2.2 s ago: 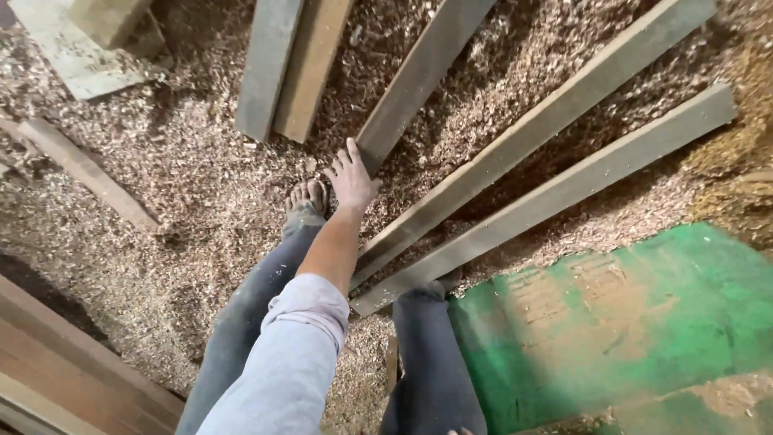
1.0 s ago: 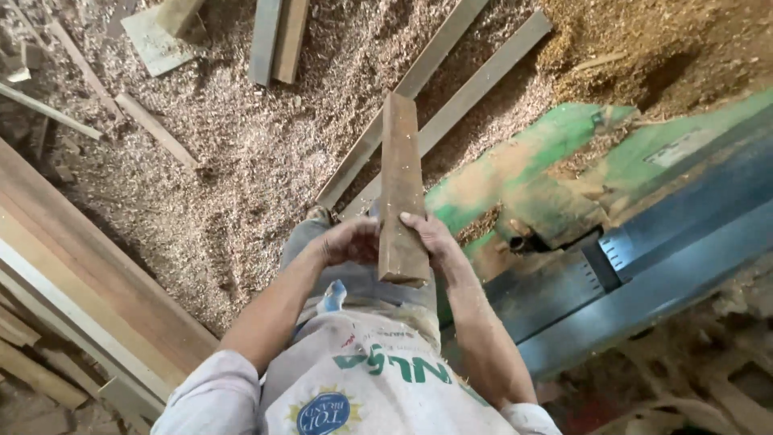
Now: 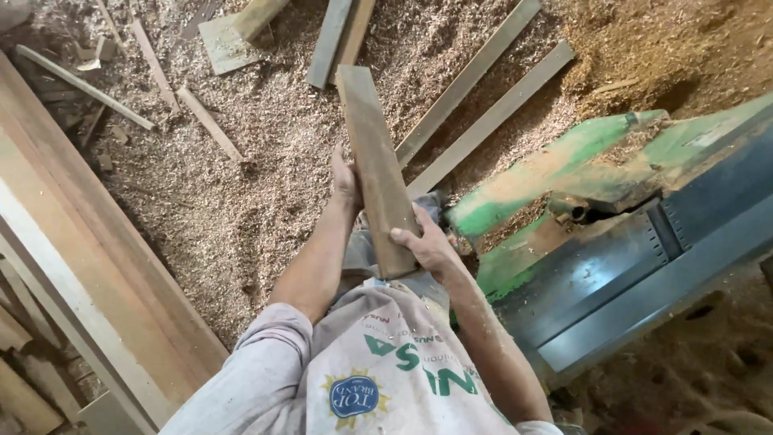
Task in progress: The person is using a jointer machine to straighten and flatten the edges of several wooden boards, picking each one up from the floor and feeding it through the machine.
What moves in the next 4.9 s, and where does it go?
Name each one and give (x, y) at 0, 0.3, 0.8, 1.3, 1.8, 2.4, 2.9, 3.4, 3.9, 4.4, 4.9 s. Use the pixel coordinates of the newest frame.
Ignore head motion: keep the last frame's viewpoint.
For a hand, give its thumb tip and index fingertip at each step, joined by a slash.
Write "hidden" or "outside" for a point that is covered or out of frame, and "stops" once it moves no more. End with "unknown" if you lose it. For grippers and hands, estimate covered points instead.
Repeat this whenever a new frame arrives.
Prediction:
short brown wooden board: (378, 169) (384, 170) (430, 175) (539, 249) (570, 330) (577, 318) (608, 296) (646, 263) (725, 198) outside (687, 119)
left hand: (371, 151)/(374, 160) (368, 148)/(374, 150) (419, 167)/(429, 168) (438, 196)/(433, 197) (345, 226)/(336, 223) (368, 233)/(356, 224) (382, 233)/(372, 225) (411, 212)/(401, 206) (420, 202)/(406, 202) (499, 170)/(483, 168) (520, 138)/(507, 140)
right hand: (395, 226)/(407, 206) (442, 243)/(431, 225) (459, 259)/(439, 244) (478, 340)/(510, 318) (485, 363)/(527, 377) (537, 328)/(559, 325) (563, 307)/(582, 303) (604, 277)/(623, 271) (702, 210)/(723, 203) outside (674, 121)/(688, 124)

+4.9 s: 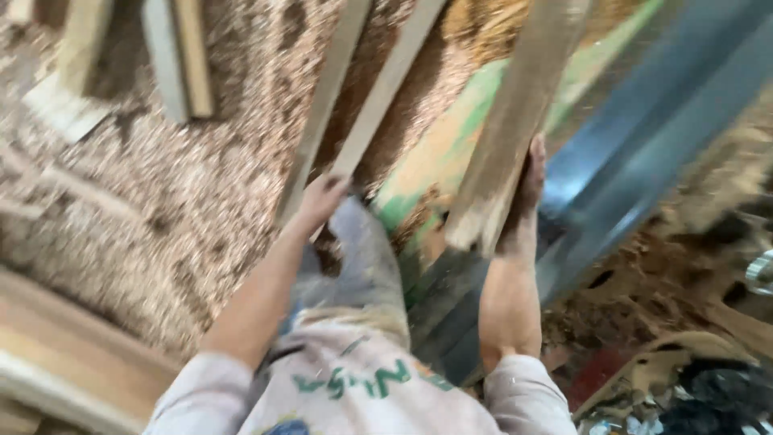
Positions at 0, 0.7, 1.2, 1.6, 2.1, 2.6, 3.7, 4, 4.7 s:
short brown wooden board: (522, 109) (156, 277) (158, 303) (185, 300) (244, 287) (394, 341) (458, 330) (457, 335) (496, 280)
left hand: (346, 182)/(342, 180) (127, 282)/(135, 273) (141, 319)/(142, 309) (145, 327)/(151, 314) (227, 264)/(238, 263) (391, 336)/(391, 307) (231, 287)/(229, 283) (231, 291)/(229, 286) (256, 316)/(253, 298)
right hand: (504, 118)/(529, 109) (312, 269)/(306, 257) (289, 273)/(283, 267) (335, 278)/(329, 294) (341, 338)/(340, 332) (336, 415)/(396, 405) (426, 347)/(442, 343) (429, 347)/(444, 341) (468, 295)/(484, 288)

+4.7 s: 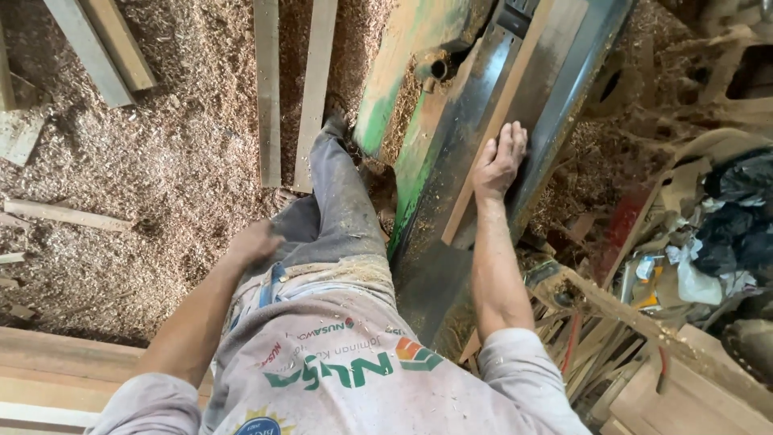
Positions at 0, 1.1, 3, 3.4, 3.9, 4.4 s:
short brown wooden board: (517, 109) outside (572, 25) outside outside outside
left hand: (285, 246)/(276, 235) (305, 175)/(289, 174) (296, 174)/(285, 176) (305, 125)/(290, 129) (314, 97)/(294, 102) (310, 113)/(296, 118)
right hand: (492, 139)/(507, 123) outside (564, 40)/(581, 18) outside outside outside

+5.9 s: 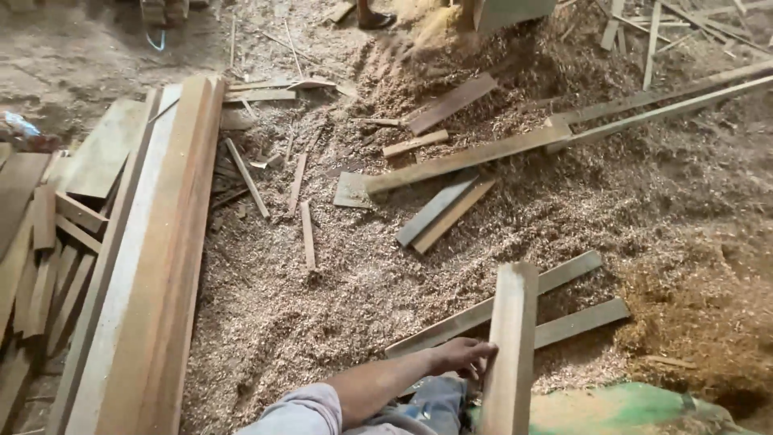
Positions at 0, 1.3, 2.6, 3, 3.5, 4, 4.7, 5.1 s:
short brown wooden board: (508, 369) outside outside outside outside outside (645, 419) (551, 387)
left hand: (493, 346)/(488, 359) (424, 390)/(413, 383) (452, 390)/(438, 382) (493, 390)/(475, 378) (545, 384)/(529, 376) (516, 374)/(499, 368) (643, 348)/(629, 370) (553, 332)/(569, 350)

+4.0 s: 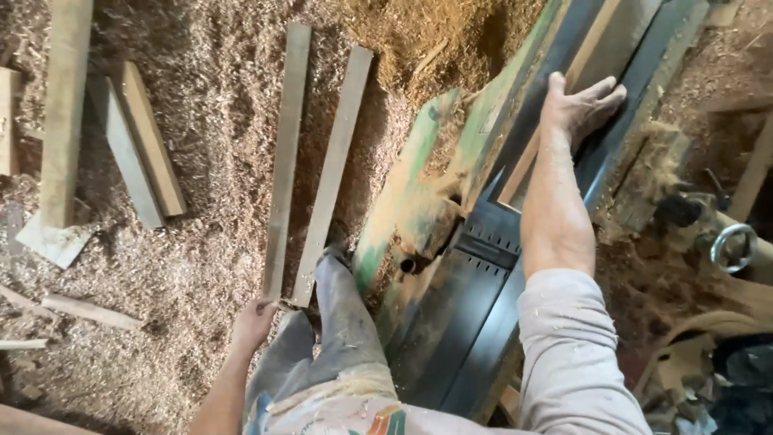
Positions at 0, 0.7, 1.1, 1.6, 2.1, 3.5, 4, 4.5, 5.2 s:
short brown wooden board: (582, 79) (308, 320) (239, 369) (388, 397) (441, 434) (458, 387) (465, 373) (486, 330) (533, 218)
left hand: (276, 305)/(269, 306) (239, 272)/(290, 257) (171, 350)/(215, 327) (399, 411)/(378, 363) outside/(444, 399) (457, 401)/(462, 369) (462, 392)/(467, 358) (482, 351)/(486, 319) (405, 273)/(409, 253)
right hand: (565, 76)/(607, 80) (318, 304)/(293, 305) outside/(340, 408) outside outside outside outside (441, 400)/(465, 391) (520, 250)/(541, 240)

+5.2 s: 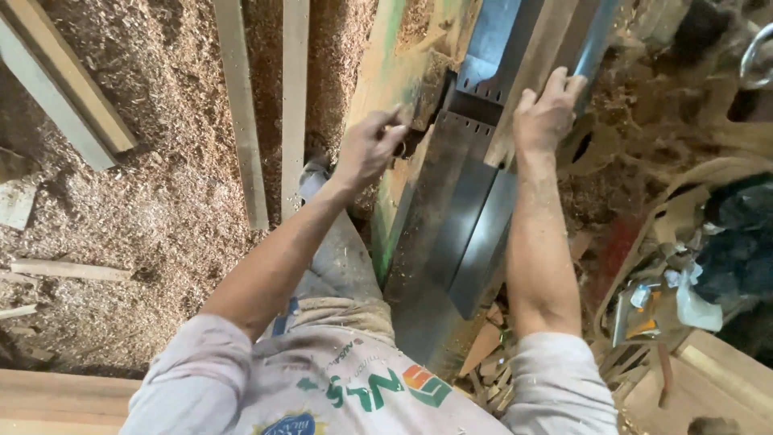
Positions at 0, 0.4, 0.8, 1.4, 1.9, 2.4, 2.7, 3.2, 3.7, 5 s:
short brown wooden board: (550, 42) outside (542, 59) (476, 238) (516, 133) (558, 17) outside (524, 110) (474, 247) outside
left hand: (405, 127)/(406, 106) (348, 152)/(343, 138) (487, 157)/(483, 126) (471, 280)/(471, 247) (506, 180)/(506, 148) (415, 157)/(417, 138) (420, 149)/(420, 128) (506, 182)/(502, 148) (469, 280)/(472, 249) (324, 107)/(315, 90)
right hand: (535, 90)/(560, 71) outside (504, 156)/(534, 134) (443, 312)/(465, 296) (476, 219)/(500, 201) (551, 54)/(574, 29) outside (482, 210)/(506, 189) (442, 313)/(463, 302) (533, 69)/(562, 45)

